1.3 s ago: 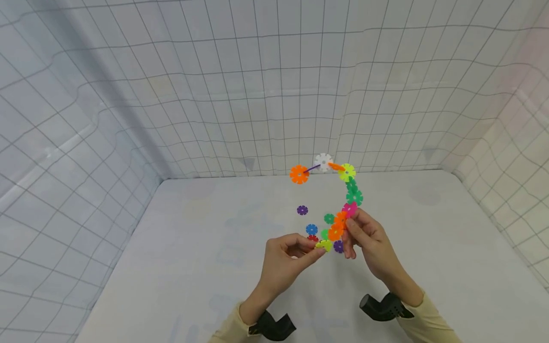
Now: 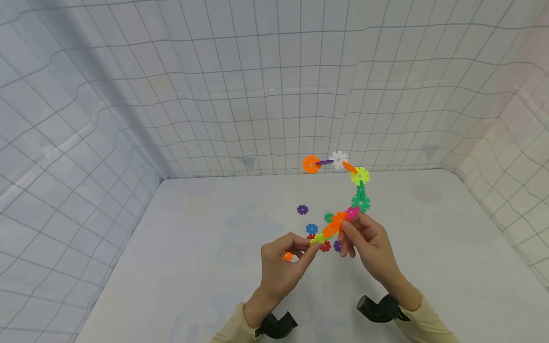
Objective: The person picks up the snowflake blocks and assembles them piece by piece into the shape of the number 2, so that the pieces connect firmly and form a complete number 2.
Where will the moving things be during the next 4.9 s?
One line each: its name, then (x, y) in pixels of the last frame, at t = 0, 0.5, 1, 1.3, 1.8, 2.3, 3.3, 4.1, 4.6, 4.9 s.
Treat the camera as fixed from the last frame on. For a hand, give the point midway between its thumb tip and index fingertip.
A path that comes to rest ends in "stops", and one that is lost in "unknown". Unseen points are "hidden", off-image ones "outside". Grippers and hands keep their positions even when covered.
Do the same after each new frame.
yellow snowflake block: (318, 239) (319, 241) (319, 246) (318, 246) (319, 245) (316, 244) (326, 234) stops
orange snowflake block: (288, 256) (288, 256) (288, 256) (288, 256) (288, 256) (288, 256) (288, 256) (286, 252) (296, 245) (305, 239)
left hand: (306, 247) (307, 247) (309, 248) (308, 247) (310, 247) (308, 243) (295, 235) (279, 254) (287, 243) (295, 239)
right hand: (334, 228) (332, 230) (332, 233) (332, 235) (331, 234) (327, 233) stops

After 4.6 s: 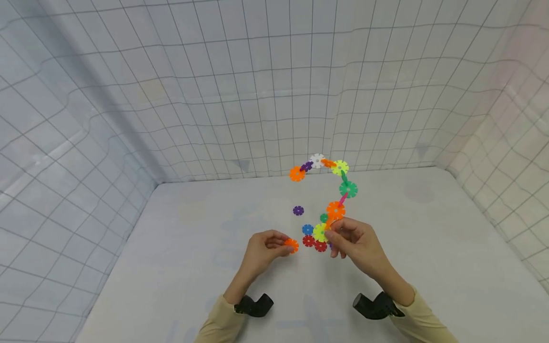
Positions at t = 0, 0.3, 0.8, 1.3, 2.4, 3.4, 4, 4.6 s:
multicolored snowflake block chain: (336, 211) (335, 210) (335, 211) (336, 210) (335, 216) (334, 218) (329, 214) (363, 191)
yellow snowflake block: (322, 232) (321, 232) (321, 232) (321, 231) (317, 234) (319, 238) (317, 234) (348, 209)
orange snowflake block: (291, 246) (298, 240) (303, 242) (304, 242) (306, 243) (312, 248) (310, 248) (341, 220)
left hand: (282, 245) (289, 240) (295, 242) (298, 242) (300, 247) (304, 253) (301, 254) (295, 237)
right hand: (318, 236) (318, 236) (318, 236) (318, 236) (313, 242) (315, 245) (313, 239) (344, 213)

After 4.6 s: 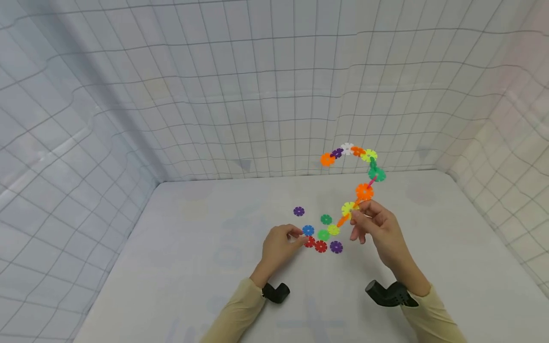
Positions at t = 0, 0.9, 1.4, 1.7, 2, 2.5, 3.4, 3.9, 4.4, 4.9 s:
multicolored snowflake block chain: (365, 192) (350, 195) (338, 199) (330, 191) (330, 190) (335, 192) (338, 204) (335, 203) (328, 205) (315, 193)
yellow snowflake block: (349, 210) (339, 216) (327, 220) (321, 211) (321, 211) (323, 214) (320, 223) (318, 224) (315, 225) (304, 215)
orange snowflake block: (342, 221) (335, 227) (326, 231) (318, 224) (319, 224) (319, 226) (313, 233) (313, 234) (310, 237) (300, 226)
red snowflake block: (310, 242) (308, 241) (298, 244) (303, 236) (303, 238) (304, 236) (303, 244) (304, 245) (303, 246) (293, 237)
left hand: (296, 237) (299, 242) (290, 244) (295, 240) (294, 240) (295, 244) (295, 247) (295, 248) (294, 250) (283, 240)
right hand: (345, 214) (335, 219) (324, 222) (317, 215) (317, 215) (318, 218) (315, 233) stops

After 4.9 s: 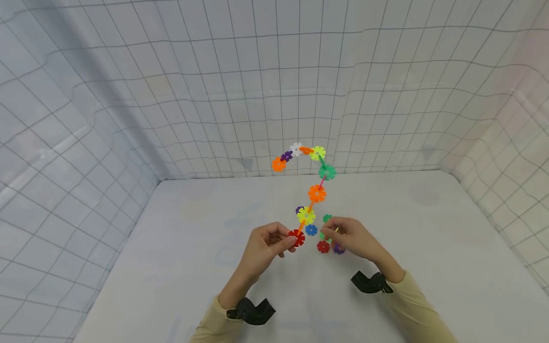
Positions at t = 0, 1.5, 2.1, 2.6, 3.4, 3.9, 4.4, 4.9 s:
red snowflake block: (296, 238) (293, 234) (297, 238) (298, 240) (298, 242) (297, 244) (297, 242) (285, 234)
red snowflake block: (323, 247) (318, 228) (312, 235) (311, 237) (312, 239) (310, 241) (309, 240) (298, 232)
left hand: (285, 240) (282, 237) (285, 239) (286, 241) (287, 243) (287, 244) (286, 242) (274, 235)
right hand: (313, 235) (311, 231) (308, 240) (309, 241) (309, 241) (305, 244) (305, 244) (325, 247)

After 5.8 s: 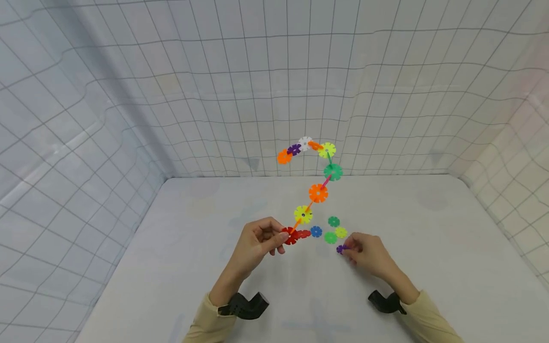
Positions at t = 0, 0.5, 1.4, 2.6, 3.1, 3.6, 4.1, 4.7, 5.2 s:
multicolored snowflake block chain: (318, 193) (320, 194) (329, 201) (336, 207) (333, 206) (317, 193) stops
yellow snowflake block: (303, 214) (305, 216) (312, 222) (317, 226) (316, 224) (302, 213) stops
orange snowflake block: (297, 225) (297, 226) (304, 232) (308, 235) (307, 233) (295, 222) stops
red snowflake block: (290, 235) (291, 237) (297, 242) (299, 245) (298, 242) (288, 233) stops
red snowflake block: (304, 233) (304, 235) (311, 242) (312, 245) (311, 242) (300, 231) stops
purple snowflake block: (342, 250) (334, 232) (330, 240) (326, 246) (324, 244) (312, 232) (311, 230) (309, 227) (313, 229)
left hand: (278, 237) (279, 238) (285, 242) (289, 245) (288, 242) (276, 234) stops
right hand: (334, 251) (322, 231) (323, 238) (320, 245) (319, 240) (327, 225) (321, 242) (324, 233) (328, 233)

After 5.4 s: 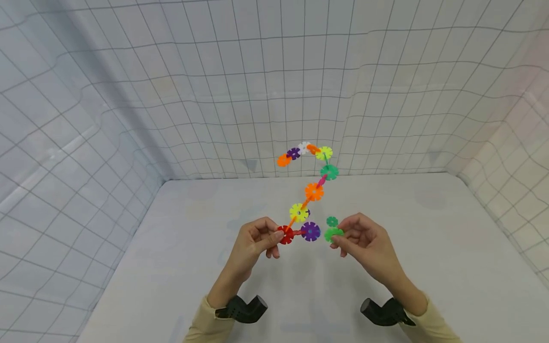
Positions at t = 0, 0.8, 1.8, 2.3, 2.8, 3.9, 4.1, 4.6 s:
multicolored snowflake block chain: (314, 191) (321, 196) (328, 204) (326, 203) (326, 203) (327, 197) (328, 196) (336, 205)
yellow snowflake block: (299, 212) (304, 217) (310, 224) (308, 222) (308, 223) (311, 216) (312, 216) (314, 219)
orange snowflake block: (292, 223) (297, 228) (302, 233) (300, 233) (300, 233) (304, 227) stops
red snowflake block: (285, 234) (289, 239) (293, 245) (292, 243) (292, 243) (296, 238) (297, 238) (295, 233)
red snowflake block: (298, 232) (302, 237) (307, 244) (305, 242) (305, 242) (309, 236) (310, 236) (306, 235)
purple snowflake block: (311, 232) (315, 236) (320, 243) (318, 243) (317, 243) (322, 236) (323, 235) (319, 236)
left hand: (273, 236) (277, 240) (282, 245) (281, 245) (281, 245) (286, 240) (288, 237) (306, 247)
right hand: (328, 235) (331, 244) (332, 251) (329, 248) (329, 249) (330, 241) (331, 241) (326, 243)

